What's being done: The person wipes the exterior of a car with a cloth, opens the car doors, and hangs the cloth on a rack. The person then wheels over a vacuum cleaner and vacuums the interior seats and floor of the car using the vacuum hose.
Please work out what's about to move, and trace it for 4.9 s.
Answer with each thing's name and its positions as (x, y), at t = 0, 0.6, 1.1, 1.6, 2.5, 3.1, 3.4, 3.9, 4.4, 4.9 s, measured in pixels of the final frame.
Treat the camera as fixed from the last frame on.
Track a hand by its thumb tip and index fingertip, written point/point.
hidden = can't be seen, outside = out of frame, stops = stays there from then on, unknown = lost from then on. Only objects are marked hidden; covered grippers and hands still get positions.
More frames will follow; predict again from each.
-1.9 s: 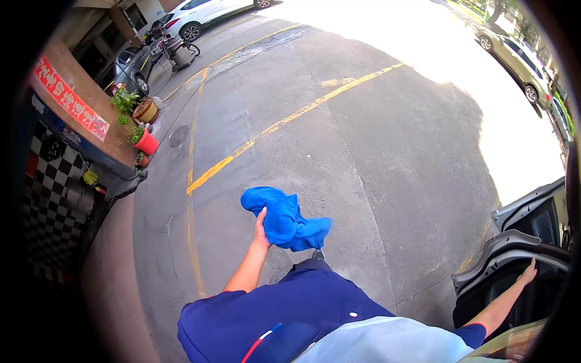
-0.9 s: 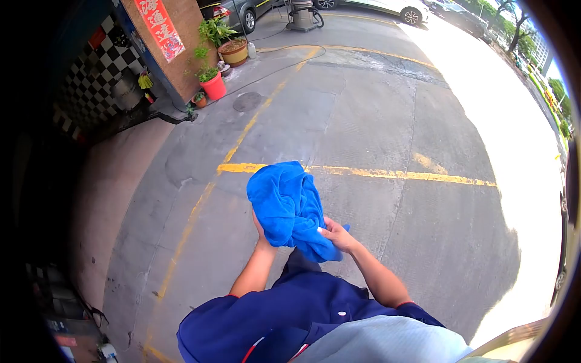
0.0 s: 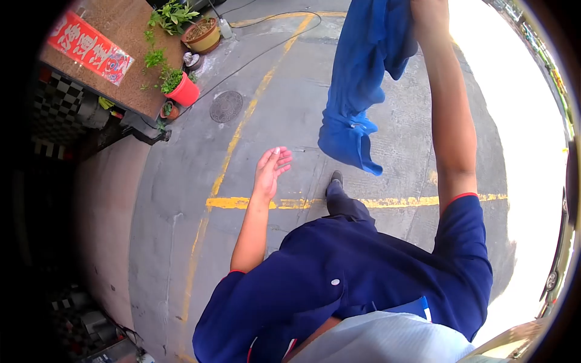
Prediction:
blue towel: (363, 77) outside outside outside outside outside outside outside outside outside
left hand: (276, 150)/(285, 149) (296, 2)/outside outside outside outside outside outside outside outside outside

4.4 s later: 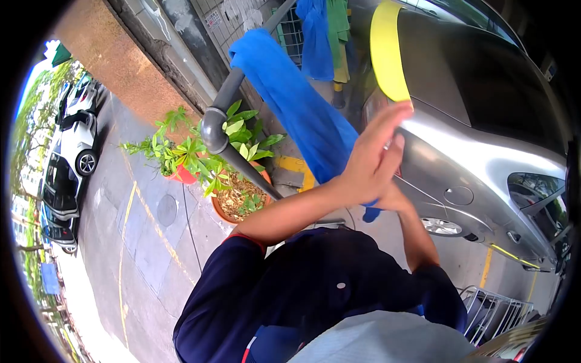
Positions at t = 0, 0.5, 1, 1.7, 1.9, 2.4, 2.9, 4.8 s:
blue towel: (295, 109) (264, 100) (274, 95) (266, 86) (258, 86) (247, 94) (255, 99) hidden
left hand: (400, 140)/(410, 113) (264, 109)/(262, 110) (263, 66)/(263, 68) (276, 63)/(295, 66) (271, 68)/(282, 60) (276, 88)/(265, 80) (272, 87)/(276, 81) unknown
right hand: (359, 202)/(358, 171) (328, 227)/(315, 205) (373, 115)/(371, 97) (297, 80)/(286, 64) (281, 81)/(283, 53) (290, 94)/(278, 72) (300, 84)/(291, 69) unknown

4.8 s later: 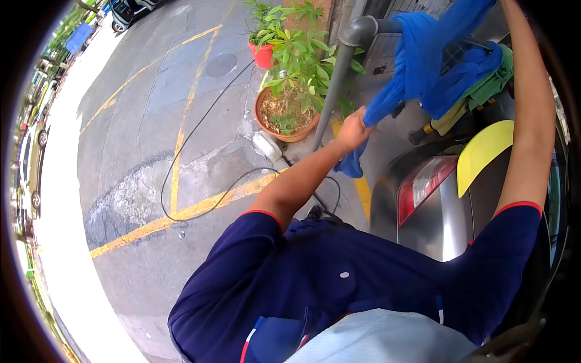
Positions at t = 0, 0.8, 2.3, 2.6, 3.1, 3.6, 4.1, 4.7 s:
grey wheeled vacuum cleaner: hidden hidden (212, 346) (212, 346) (212, 349) (195, 335) (145, 310) (122, 287)
pink rag: hidden hidden (199, 360) (199, 360) (200, 359) (178, 347) (179, 81) (179, 81)

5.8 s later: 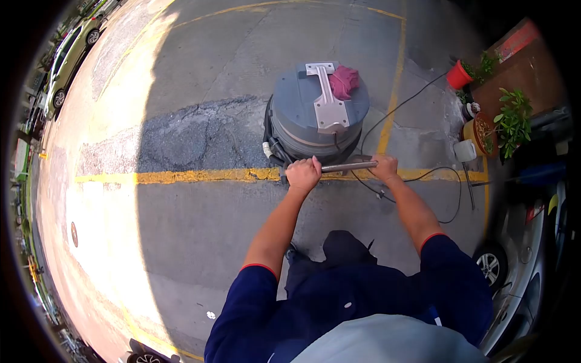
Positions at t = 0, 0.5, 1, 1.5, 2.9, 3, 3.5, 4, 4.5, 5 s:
grey wheeled vacuum cleaner: (318, 111) (309, 44) (306, 6) outside outside outside outside outside stops
pink rag: (343, 82) (343, 82) (343, 82) (343, 82) outside outside outside outside stops
left hand: (313, 155)/(309, 164) (295, 50)/(291, 59) (292, 2)/(289, 9) outside outside outside outside outside outside outside
right hand: (372, 160)/(373, 159) (346, 59)/(348, 58) (332, 10)/(333, 10) outside outside outside outside outside outside outside

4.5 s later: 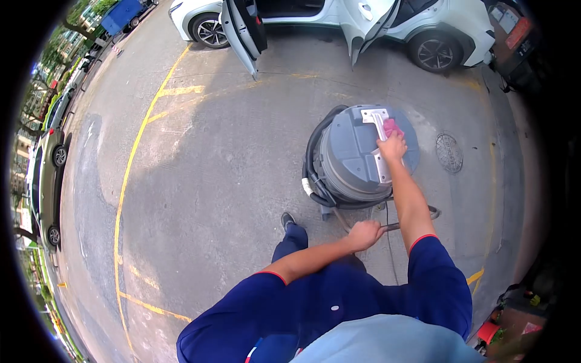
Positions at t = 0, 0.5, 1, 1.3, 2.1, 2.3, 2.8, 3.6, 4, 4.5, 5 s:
grey wheeled vacuum cleaner: (365, 156) (359, 131) (359, 120) (361, 118) (358, 128) stops
pink rag: (391, 128) (384, 109) (383, 101) (385, 103) (383, 116) stops
black ribbed vacuum hose: (311, 159) (311, 159) (311, 159) (311, 159) (311, 159) (312, 155) (315, 139) (328, 63) (214, 53) (195, 4) (225, 35)
white front car door: (243, 32) (243, 32) (243, 32) (237, 14) stops
left hand: (382, 230)/(373, 230) (284, 175)/(279, 175) (220, 14)/(213, 16) (241, 3)/(237, 4) (289, 75)/(285, 78) (326, 88)/(323, 90) (327, 85)/(326, 87) (366, 80)/(376, 75) (233, 51)/(250, 50) (204, 23)/(212, 0) outside
right hand: (378, 142)/(393, 134) (379, 119)/(389, 114) (379, 114)/(389, 103) (377, 117)/(390, 104) (325, 155)/(336, 157) (291, 179)/(295, 184) (315, 161)/(313, 168) (291, 142)/(293, 148) (178, 129)/(207, 143) outside (225, 13)/outside

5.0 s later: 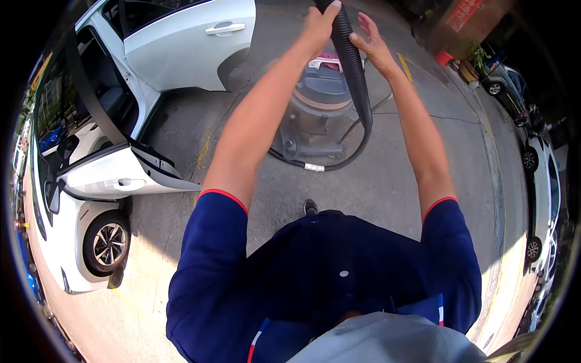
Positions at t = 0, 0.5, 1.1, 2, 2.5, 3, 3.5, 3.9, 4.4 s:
grey wheeled vacuum cleaner: (322, 100) (322, 100) (322, 100) (327, 88) (321, 94) stops
black ribbed vacuum hose: (352, 64) (256, 107) (169, 141) (169, 92) (177, 50) (160, 29) (110, 68) (97, 79) (100, 93)
left hand: (334, 3)/(325, 9) outside (169, 17)/(177, 22) (155, 44)/(159, 46) (155, 17)/(161, 17) (146, 9)/(140, 9) (93, 60)/(94, 63) (76, 88)/(77, 91) (81, 108)/(82, 111)
right hand: (347, 41)/(357, 18) (316, 202)/(317, 190) (257, 123)/(250, 114) (298, 72)/(299, 62) (212, 46)/(215, 40) (142, 17)/(146, 12) (107, 73)/(104, 67) (97, 78)/(89, 82) (91, 95)/(97, 101)

